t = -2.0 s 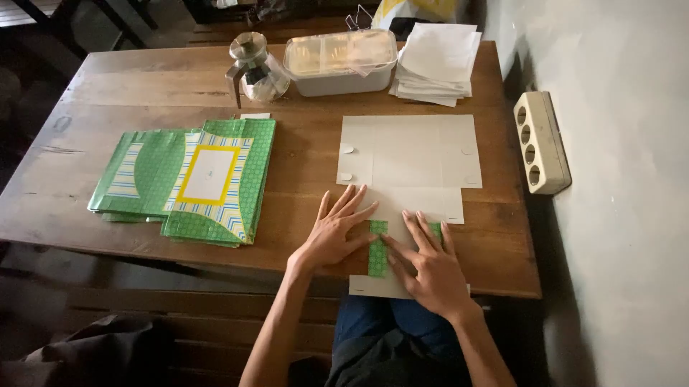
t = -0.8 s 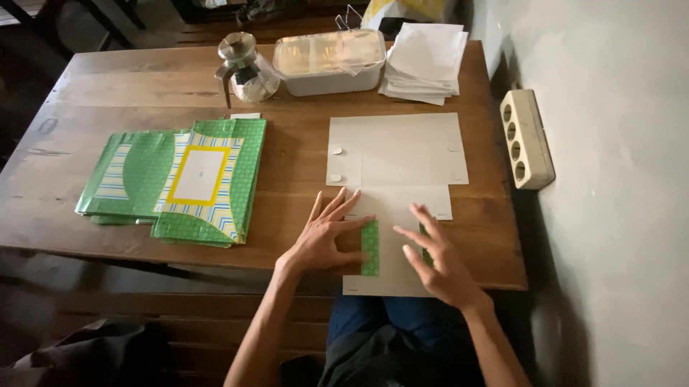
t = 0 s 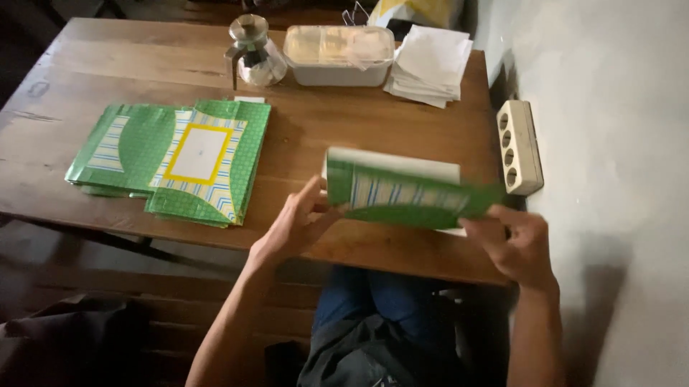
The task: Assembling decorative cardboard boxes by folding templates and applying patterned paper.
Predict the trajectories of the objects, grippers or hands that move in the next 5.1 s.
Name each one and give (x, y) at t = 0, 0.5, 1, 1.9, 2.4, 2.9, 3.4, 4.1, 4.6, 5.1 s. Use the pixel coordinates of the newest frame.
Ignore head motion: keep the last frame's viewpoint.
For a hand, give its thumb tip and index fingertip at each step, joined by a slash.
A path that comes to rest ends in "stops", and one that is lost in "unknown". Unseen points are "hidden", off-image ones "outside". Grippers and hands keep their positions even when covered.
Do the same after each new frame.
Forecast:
green patterned cardboard box template: (404, 193) (405, 224) (389, 226) stops
left hand: (348, 212)/(341, 194) (341, 176)/(336, 162) (399, 217)/(391, 172) (423, 192)/(422, 158) (420, 199)/(418, 160) (406, 199)/(419, 159) (408, 205)/(418, 160) (410, 200)/(416, 161) stops
right hand: (463, 226)/(477, 237) (482, 182)/(484, 173) (429, 181)/(434, 176) (425, 192)/(420, 179) (410, 215)/(422, 192) (407, 177)/(428, 160) (408, 202)/(421, 177) (407, 189)/(421, 169) (408, 194)/(420, 175) (411, 197)/(422, 179)

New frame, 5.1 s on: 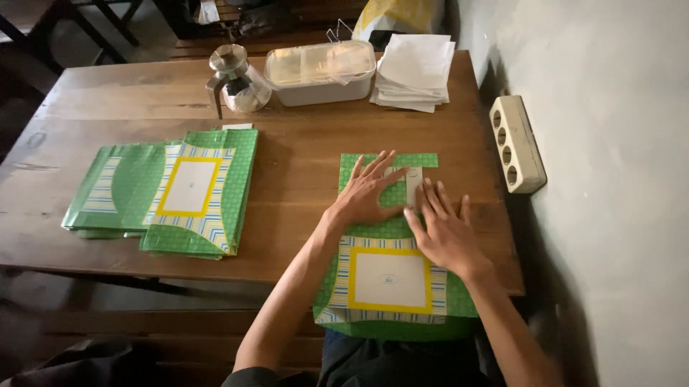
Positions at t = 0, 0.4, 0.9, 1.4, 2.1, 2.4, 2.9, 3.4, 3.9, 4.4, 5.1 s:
left hand: (408, 212)/(408, 170) (408, 210)/(407, 171) (341, 185)/(317, 177) (367, 234)/(339, 205) (359, 173)/(339, 155) (361, 171)/(339, 157) (355, 179)/(337, 162) (367, 210)/(371, 195) (368, 226)/(366, 207) (371, 210)/(365, 188) (376, 196)/(367, 179)
right hand: (405, 210)/(417, 189) (405, 194)/(418, 173) (389, 236)/(402, 203) (382, 227)/(396, 199) (375, 227)/(388, 196) (375, 225)/(388, 195) (375, 226)/(388, 198) (374, 226)/(375, 194) (371, 192)/(367, 169) stops

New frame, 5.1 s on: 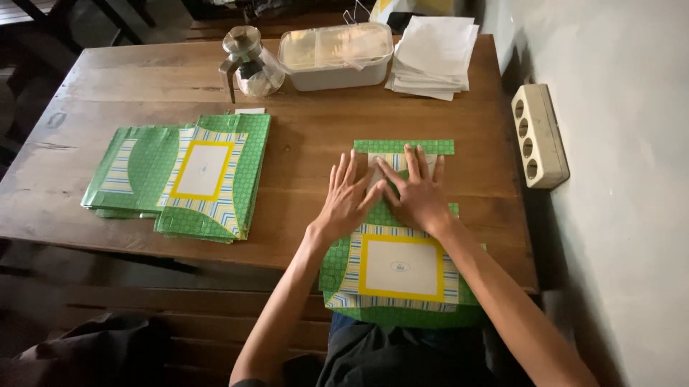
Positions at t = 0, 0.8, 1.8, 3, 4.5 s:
green patterned cardboard box template: (403, 225) (402, 225) (403, 227) (402, 226) (414, 72)
left hand: (385, 186)/(377, 168) (388, 193)/(376, 167) (386, 226)/(372, 196) (383, 200)/(373, 174) (305, 35)/(313, 21)
right hand: (379, 183)/(378, 163) (383, 188)/(377, 161) (381, 185)/(378, 162) (381, 186)/(378, 161) (623, 3)/(589, 25)

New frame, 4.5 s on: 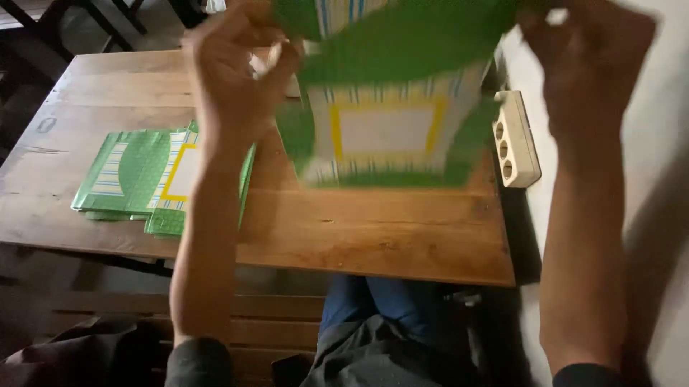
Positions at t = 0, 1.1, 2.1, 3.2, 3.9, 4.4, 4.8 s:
green patterned cardboard box template: (390, 75) (380, 208) stops
left hand: (291, 42)/(297, 29) (369, 233)/(379, 221) (401, 254)/(403, 224) (407, 250)/(404, 215) stops
right hand: (565, 17)/(545, 35) (430, 253)/(406, 257) (422, 242)/(422, 216) (409, 255)/(407, 229) (407, 204)/(410, 181) (408, 241)/(406, 214) (405, 251)/(408, 222)

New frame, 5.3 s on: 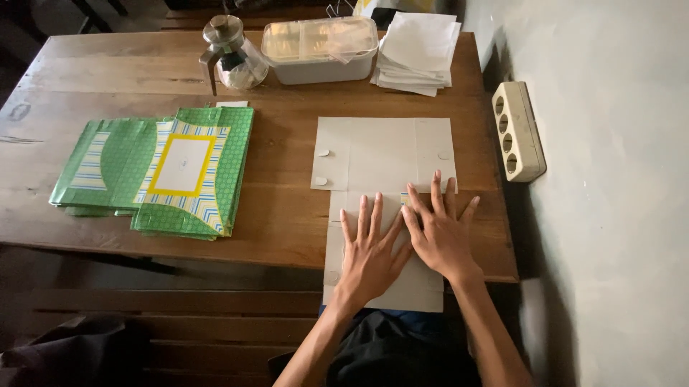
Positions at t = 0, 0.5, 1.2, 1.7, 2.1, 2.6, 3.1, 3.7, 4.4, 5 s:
left hand: (412, 246)/(405, 213) (409, 248)/(405, 211) (411, 246)/(404, 212) (408, 247)/(405, 210) (410, 246)/(405, 208) (366, 239)/(361, 209) (361, 237)/(327, 200) (369, 238)/(361, 213) (358, 242)/(350, 221) (363, 210)/(349, 185)
right hand: (403, 211)/(409, 188) (408, 253)/(412, 223) (409, 214)/(413, 191) (408, 241)/(412, 212) (409, 247)/(413, 217) (378, 227)/(402, 197) (376, 226)/(401, 196) (371, 233)/(364, 200) (363, 240)/(356, 212) (362, 238)/(355, 212)

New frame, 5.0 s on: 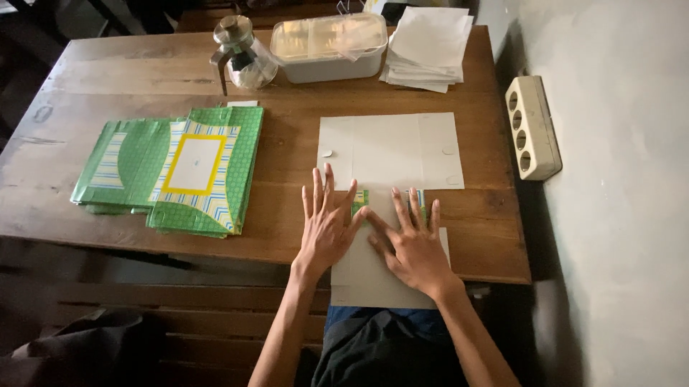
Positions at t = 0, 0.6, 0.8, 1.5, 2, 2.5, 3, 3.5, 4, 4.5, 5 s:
green patterned cardboard box template: (390, 201) (390, 202) (390, 202) (389, 202) (389, 201) (390, 201) (389, 202) (390, 200) (390, 202) (425, 228) (400, 213)
left hand: (370, 210)/(356, 185) (364, 241)/(357, 214) (364, 225)/(358, 201) (367, 243)/(364, 219) (366, 220)/(362, 200) (367, 208)/(362, 190) (365, 227)/(359, 204) (368, 211)/(358, 184) (346, 217)/(362, 183) (331, 202)/(329, 192) (346, 206)/(343, 202)
right hand: (368, 237)/(362, 211) (371, 241)/(365, 212) (369, 240)/(366, 212) (370, 239)/(365, 211) (370, 239)/(366, 212) (369, 237)/(363, 210) (371, 240)/(365, 212) (371, 237)/(374, 213) (445, 215)/(430, 207) (481, 220)/(480, 213) (458, 191)/(462, 188)

